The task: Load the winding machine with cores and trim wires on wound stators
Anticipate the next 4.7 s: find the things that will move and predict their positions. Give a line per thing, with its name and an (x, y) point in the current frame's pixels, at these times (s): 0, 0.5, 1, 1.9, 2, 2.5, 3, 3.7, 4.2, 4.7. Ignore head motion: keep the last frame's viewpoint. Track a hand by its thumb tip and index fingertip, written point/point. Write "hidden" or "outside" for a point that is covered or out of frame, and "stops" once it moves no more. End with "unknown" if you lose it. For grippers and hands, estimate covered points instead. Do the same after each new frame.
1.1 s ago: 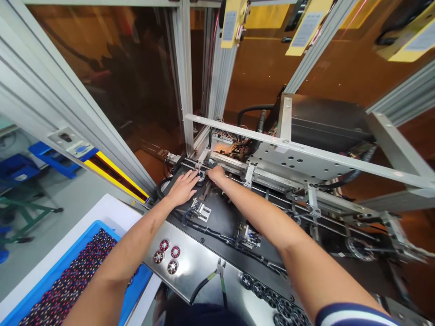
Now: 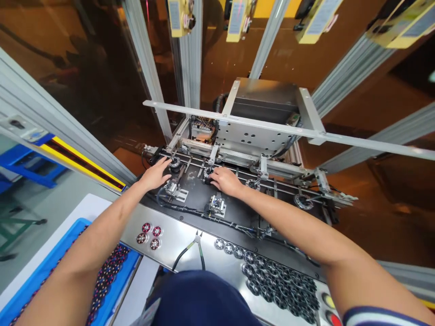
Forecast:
left hand: (170, 172)/(171, 160) (197, 182)/(199, 173) (207, 185)/(213, 173) (204, 189)/(212, 174) (204, 188)/(213, 174) (237, 193)/(239, 180) (252, 203)/(258, 187) (291, 204)/(300, 196) (289, 214)/(308, 206) (289, 214)/(309, 204)

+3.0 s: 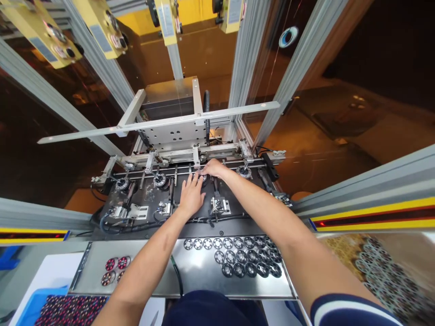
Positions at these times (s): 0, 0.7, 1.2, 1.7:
left hand: (203, 192)/(204, 175) (229, 180)/(234, 170) (236, 188)/(247, 175) (236, 188)/(247, 173)
right hand: (199, 168)/(202, 166) (253, 166)/(256, 165) (247, 164)/(251, 162) (252, 160)/(254, 159)

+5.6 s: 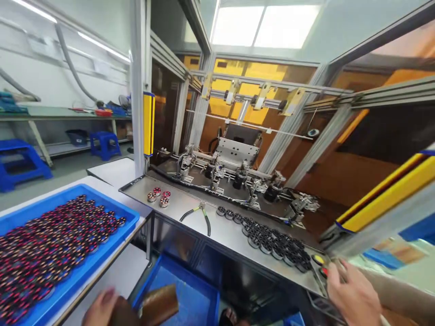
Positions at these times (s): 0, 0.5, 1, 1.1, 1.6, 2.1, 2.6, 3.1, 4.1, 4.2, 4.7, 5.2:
copper-wound stator: (151, 197) (151, 197) (151, 197) (151, 197) (142, 188) (174, 295) (200, 322) (202, 322) outside outside outside outside
left hand: (140, 261)/(136, 253) (149, 176)/(145, 173) (146, 185)/(147, 178) (149, 192)/(149, 180) (151, 181)/(146, 175) (183, 319)/(170, 275) outside/(200, 294) outside/(203, 293) outside/(208, 309) outside/(212, 315) outside/(213, 320) outside/(215, 321)
right hand: (335, 260)/(335, 258) (333, 268)/(341, 260) (329, 268)/(340, 262) (329, 266)/(338, 262) (348, 268)/(347, 270) outside/(237, 312) outside outside outside outside outside outside

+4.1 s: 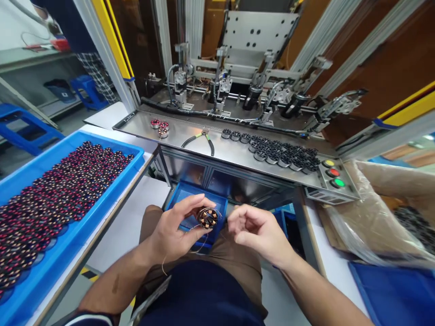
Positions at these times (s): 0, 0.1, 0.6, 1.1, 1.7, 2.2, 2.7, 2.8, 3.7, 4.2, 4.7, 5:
copper-wound stator: (207, 217) (210, 220) (205, 216) (208, 219) (210, 223) (205, 220) (208, 224) (208, 224) (210, 220) (219, 230) (218, 223) (217, 222)
left hand: (207, 230)/(202, 195) (208, 230)/(205, 198) (209, 229)/(211, 204) (216, 226)/(212, 204) (214, 226)/(218, 209) (213, 227)/(215, 207) (214, 230)/(219, 210) (213, 230)/(219, 210) (216, 228)/(221, 208) (230, 246)/(234, 223) (231, 236)/(229, 209) (230, 231)/(226, 207)
right hand: (227, 240)/(228, 226) (223, 238)/(228, 224) (224, 215)/(226, 228) (224, 221)/(225, 230) (228, 217)/(227, 218) (222, 220)/(222, 215) (224, 221)/(223, 230) (224, 221)/(223, 232) (224, 231)/(223, 233) (230, 251)/(222, 238) (239, 229)/(235, 233) (235, 223)/(232, 229)

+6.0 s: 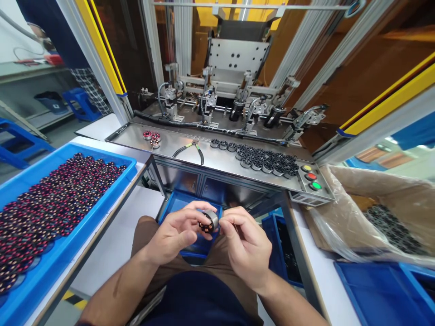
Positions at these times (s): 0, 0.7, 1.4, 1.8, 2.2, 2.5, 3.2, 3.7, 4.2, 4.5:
copper-wound stator: (209, 221) (213, 226) (210, 229) (211, 231) (210, 238) (213, 234) (211, 225) (209, 219) (202, 234) (202, 215)
left hand: (196, 236)/(207, 222) (207, 237)/(212, 220) (213, 244)/(204, 215) (209, 243)/(205, 221) (197, 246)/(202, 219) (212, 237)/(217, 223) (212, 248)/(207, 220) (205, 218)/(218, 220) (201, 208)/(220, 239) (191, 213)/(194, 196)
right hand: (224, 218)/(220, 229) (227, 229)/(223, 236) (216, 216)/(216, 234) (218, 217)/(217, 234) (224, 232)/(220, 239) (225, 240)/(222, 238) (224, 226)/(218, 228) (224, 215)/(219, 224) (218, 216)/(216, 228) (222, 208)/(219, 221)

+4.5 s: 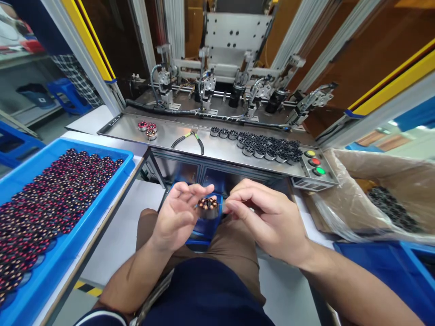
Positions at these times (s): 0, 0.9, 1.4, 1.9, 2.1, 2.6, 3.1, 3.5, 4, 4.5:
copper-wound stator: (208, 207) (208, 201) (214, 215) (215, 213) (212, 212) (209, 212) (204, 226) (176, 220) (157, 207) (168, 205)
wire cutters with black and green handles: (192, 136) (192, 136) (192, 136) (192, 136) (192, 136) (192, 136) (192, 136) (192, 136) (187, 131) (210, 255)
left hand: (196, 206)/(197, 188) (207, 210)/(202, 199) (208, 230)/(205, 197) (218, 224)/(218, 202) (215, 222)/(215, 200) (211, 218)/(216, 204) (206, 231)/(214, 217) (182, 225)/(184, 210) (156, 207)/(159, 197) (167, 202)/(169, 198)
right hand: (228, 199)/(227, 213) (217, 208)/(220, 222) (227, 214)/(205, 214) (218, 224)/(218, 204) (223, 218)/(223, 218) (245, 203)/(238, 207) (225, 215)/(227, 211) (201, 187)/(206, 192) (187, 123)/(191, 130) (224, 252)/(211, 247)

